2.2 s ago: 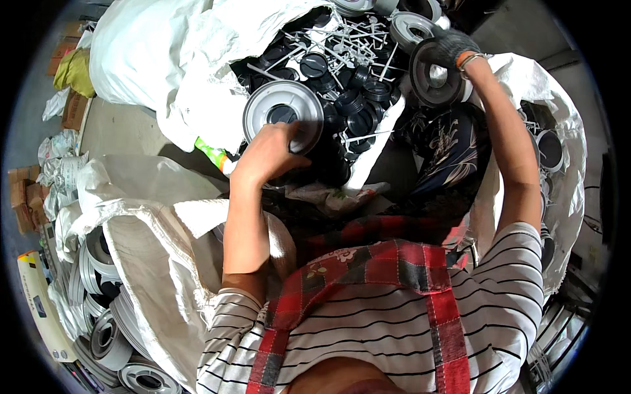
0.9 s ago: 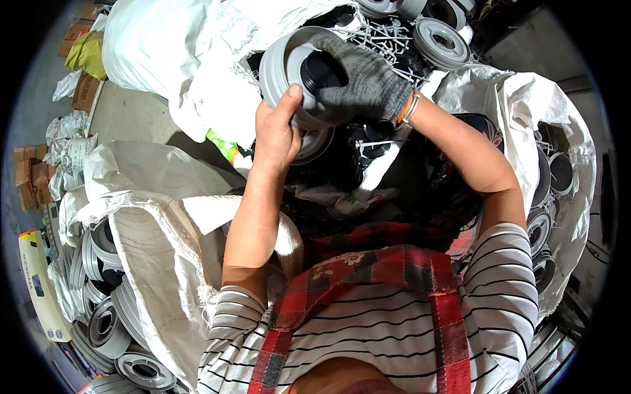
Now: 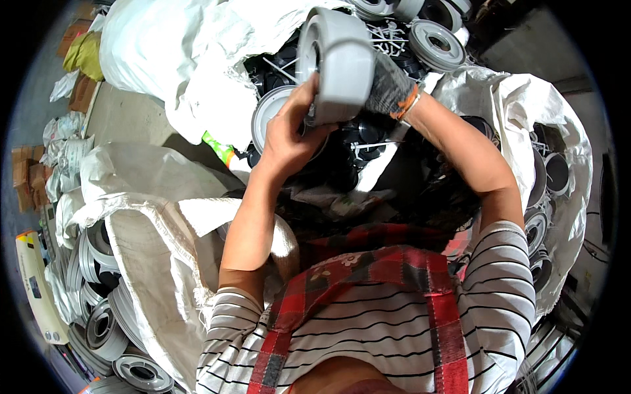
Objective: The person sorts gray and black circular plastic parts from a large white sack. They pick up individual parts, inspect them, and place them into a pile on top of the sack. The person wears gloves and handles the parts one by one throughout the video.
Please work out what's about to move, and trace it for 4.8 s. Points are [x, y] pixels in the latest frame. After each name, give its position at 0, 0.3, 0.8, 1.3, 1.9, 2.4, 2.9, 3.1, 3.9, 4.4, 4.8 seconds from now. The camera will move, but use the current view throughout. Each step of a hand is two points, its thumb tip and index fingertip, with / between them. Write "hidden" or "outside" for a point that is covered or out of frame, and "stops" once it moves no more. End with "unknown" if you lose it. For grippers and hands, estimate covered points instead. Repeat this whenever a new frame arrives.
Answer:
gray plastic ring: [337, 67] [268, 82] [254, 92] stops
gray plastic ring: [437, 44] [443, 42] [335, 47] [252, 78] [300, 76] [309, 79] [337, 60] [342, 65] [238, 57] stops
black round cap: [278, 80] [266, 82] [255, 88] [255, 88] [255, 88] [255, 88] [255, 88] [255, 88] hidden hidden hidden
black round cap: hidden hidden hidden hidden [315, 74] [320, 85] [328, 75] [331, 71] [239, 52] stops
left hand: [326, 132]/[318, 83] [292, 123]/[282, 91] [279, 85]/[269, 63] [253, 87]/[255, 75] [289, 89]/[294, 80] [297, 93]/[303, 83] [327, 130]/[319, 76] [306, 112]/[331, 85] [293, 89]/[287, 68] [268, 89]/[289, 77] [292, 86]/[301, 80]
right hand: [342, 62]/[323, 53] [392, 34]/[399, 12] [380, 9]/[364, 8] [323, 67]/[333, 56] [309, 90]/[310, 45] [317, 102]/[311, 55] [341, 65]/[326, 53] [354, 47]/[332, 35] outside [369, 80]/[369, 64] [344, 73]/[350, 66]

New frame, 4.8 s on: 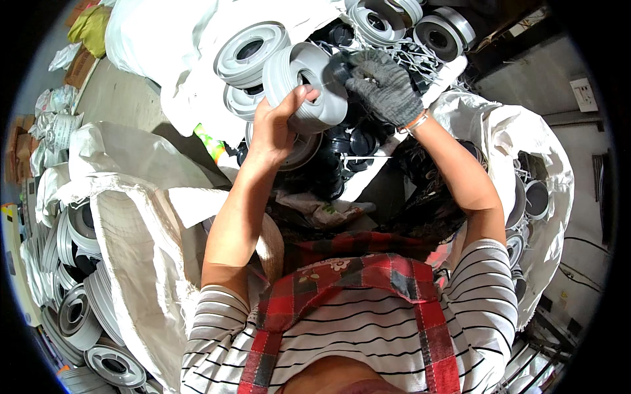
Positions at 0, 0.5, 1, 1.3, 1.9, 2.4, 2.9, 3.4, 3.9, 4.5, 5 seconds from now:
gray plastic ring: [305, 88] [326, 98] [350, 73] [252, 30] [242, 42] stops
gray plastic ring: [378, 20] [378, 20] [378, 20] [376, 18] [306, 60] [299, 76] [324, 86] [322, 82] [329, 83] [327, 89] [326, 81]
black round cap: [340, 69] [337, 100] [334, 64] [245, 26] [236, 39] stops
left hand: [299, 89]/[307, 85] [318, 103]/[321, 98] [330, 129]/[338, 83] [270, 78]/[260, 39] [283, 66]/[299, 61] [303, 86]/[303, 81] [309, 86]/[317, 84] [332, 102]/[323, 87] [333, 100]/[326, 86] [314, 96]/[317, 89] [334, 109]/[323, 91]
right hand: [348, 85]/[354, 79] [337, 120]/[331, 72] [359, 90]/[348, 65] [362, 34]/[367, 31] [348, 93]/[343, 80] [357, 68]/[361, 65] [333, 109]/[334, 61] [337, 111]/[339, 86] [336, 107]/[341, 61] [341, 113]/[320, 88] [339, 95]/[342, 88]

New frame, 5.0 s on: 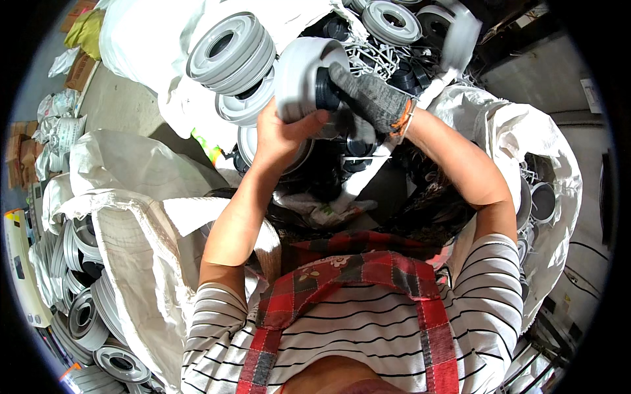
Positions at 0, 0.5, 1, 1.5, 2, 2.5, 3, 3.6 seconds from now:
gray plastic ring: [313, 86] [307, 76] [204, 36] stops
gray plastic ring: hidden [403, 68] [358, 42] [287, 81] [300, 83] [316, 94] [317, 72] [202, 13]
black round cap: [327, 89] [264, 61] [193, 41] hidden hidden hidden hidden hidden
black round cap: hidden hidden hidden hidden [314, 79] [329, 97] hidden hidden
left hand: [323, 114]/[311, 95] [327, 121]/[300, 78] [287, 84]/[285, 69] [292, 86]/[303, 88] [294, 85]/[303, 81] [302, 93]/[309, 88] [328, 120]/[298, 70] [224, 4]/outside
right hand: [327, 99]/[333, 89] [338, 94]/[327, 82] [362, 78]/[362, 74] [358, 104]/[360, 98] [331, 96]/[336, 80] [328, 111]/[315, 73] [326, 75]/[320, 72] [388, 38]/[388, 21]

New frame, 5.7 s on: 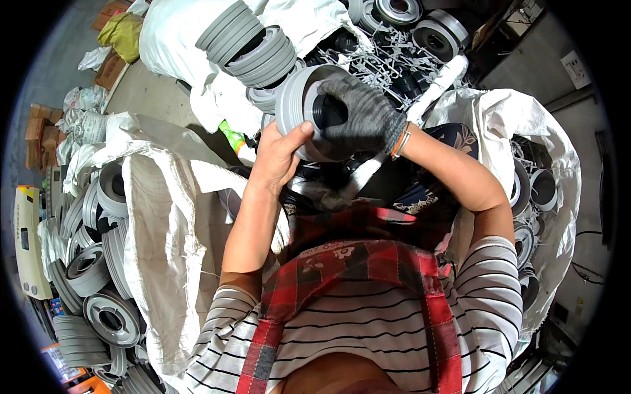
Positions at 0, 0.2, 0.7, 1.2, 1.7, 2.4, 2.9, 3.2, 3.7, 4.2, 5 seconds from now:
gray plastic ring: [270, 95] [270, 95] [270, 95] [270, 95] [290, 89] [291, 90] [300, 99] [190, 188] [129, 383] [134, 390] [134, 390]
gray plastic ring: [266, 67] [266, 67] [266, 67] [266, 67] [266, 67] [279, 63] [290, 67] [134, 167] [151, 384] stops
gray plastic ring: [257, 50] [257, 50] [257, 50] [257, 50] [257, 50] [277, 47] [301, 42] [120, 118] [146, 375] stops
gray plastic ring: [237, 39] [237, 39] [237, 39] [237, 39] [237, 39] [263, 30] [282, 5] [56, 92] [134, 372] stops
gray plastic ring: [225, 26] [225, 26] [225, 26] [225, 26] [225, 26] [259, 13] outside hidden [132, 346] stops
gray plastic ring: [317, 112] [321, 102] [330, 104] [330, 98] outside outside outside [190, 7] [84, 278] [95, 279] hidden
large white woven sack: [153, 236] [153, 236] [153, 236] [153, 236] [153, 236] [153, 236] [153, 236] [153, 236] [153, 236] [153, 236] [186, 328]
left hand: [310, 126]/[312, 107] [336, 145]/[316, 108] [324, 168]/[323, 116] [310, 145]/[320, 111] [271, 97]/[273, 97] [275, 89]/[279, 80] [296, 109]/[272, 99] [186, 224]/[162, 203] [122, 381]/outside [207, 349]/[185, 332] outside
right hand: [327, 128]/[324, 87] [331, 110]/[322, 95] [338, 113]/[324, 96] [332, 100]/[322, 91] outside [288, 3]/outside outside outside [81, 258]/[76, 258] [120, 235]/[120, 257] [103, 211]/[88, 215]

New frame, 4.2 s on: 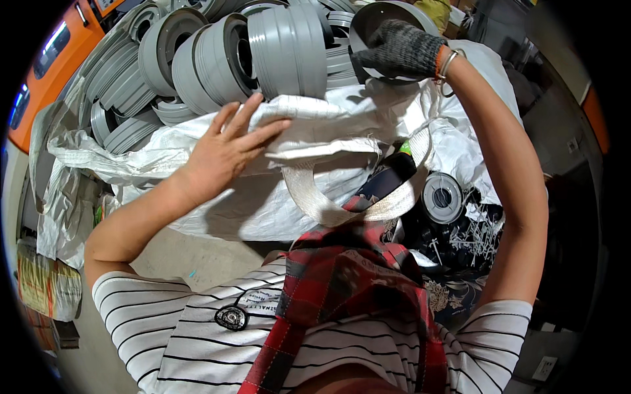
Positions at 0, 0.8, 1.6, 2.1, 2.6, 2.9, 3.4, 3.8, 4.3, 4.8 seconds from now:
gray plastic ring: [442, 198] [442, 198] [442, 198] [429, 193] [425, 187] [507, 190] hidden hidden hidden hidden
black round cap: [443, 198] [443, 198] [443, 198] [433, 192] [425, 187] [508, 189] hidden hidden hidden hidden
large white woven sack: [261, 153] [262, 123] [268, 120] [259, 151] [284, 115] [290, 119] [275, 115] [280, 99] stops
gray plastic ring: [516, 271] [516, 271] [516, 271] [516, 271] [516, 271] [516, 271] [516, 271] [516, 271] [513, 273] [510, 251]
gray plastic ring: [528, 278] [528, 278] [528, 278] [528, 278] [528, 278] [528, 278] [529, 278] [530, 278] [546, 287] [531, 245]
left hand: [241, 160]/[274, 130] [194, 83]/[205, 33] [318, 177]/[339, 162] [378, 205]/[377, 200] [399, 137]/[412, 122] [412, 157]/[415, 138] [463, 213]/[464, 220] [474, 197]/[475, 175] [473, 177]/[476, 160] [461, 175]/[467, 162]
right hand: [376, 62]/[354, 59] [447, 71]/[438, 51] [460, 145]/[463, 128] [441, 213]/[440, 203] [441, 203]/[444, 192] [513, 217]/[527, 211] [557, 151]/[564, 143] [538, 277]/[538, 282] [513, 280]/[526, 280] [514, 253]/[530, 233]

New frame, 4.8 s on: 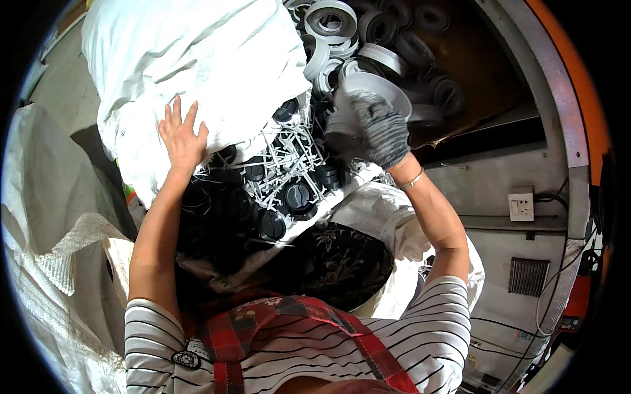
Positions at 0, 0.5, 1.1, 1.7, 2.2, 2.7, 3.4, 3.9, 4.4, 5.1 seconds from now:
gray plastic ring: [347, 133] [241, 218] stops
gray plastic ring: [374, 100] [265, 181] stops
gray plastic ring: [330, 23] [330, 23] [330, 23] [333, 129] [312, 144] stops
gray plastic ring: hidden hidden hidden [317, 38] [319, 47] [334, 84] [321, 96] stops
left hand: [201, 125]/[194, 104] [200, 128]/[196, 105] [197, 133]/[193, 107] [200, 130]/[197, 105] [196, 134]/[192, 109] [200, 131]/[197, 106] [171, 97]/[156, 77] [168, 100]/[152, 79] [171, 97]/[155, 77] [173, 95]/[155, 76]
right hand: [354, 136]/[356, 96] [316, 75]/[331, 63] [315, 53]/[323, 54] [358, 130]/[360, 114] [313, 34]/[334, 27] [355, 90]/[360, 71] [314, 67]/[318, 54] [325, 73]/[327, 67] [296, 49]/[297, 46] [298, 42]/[305, 30]

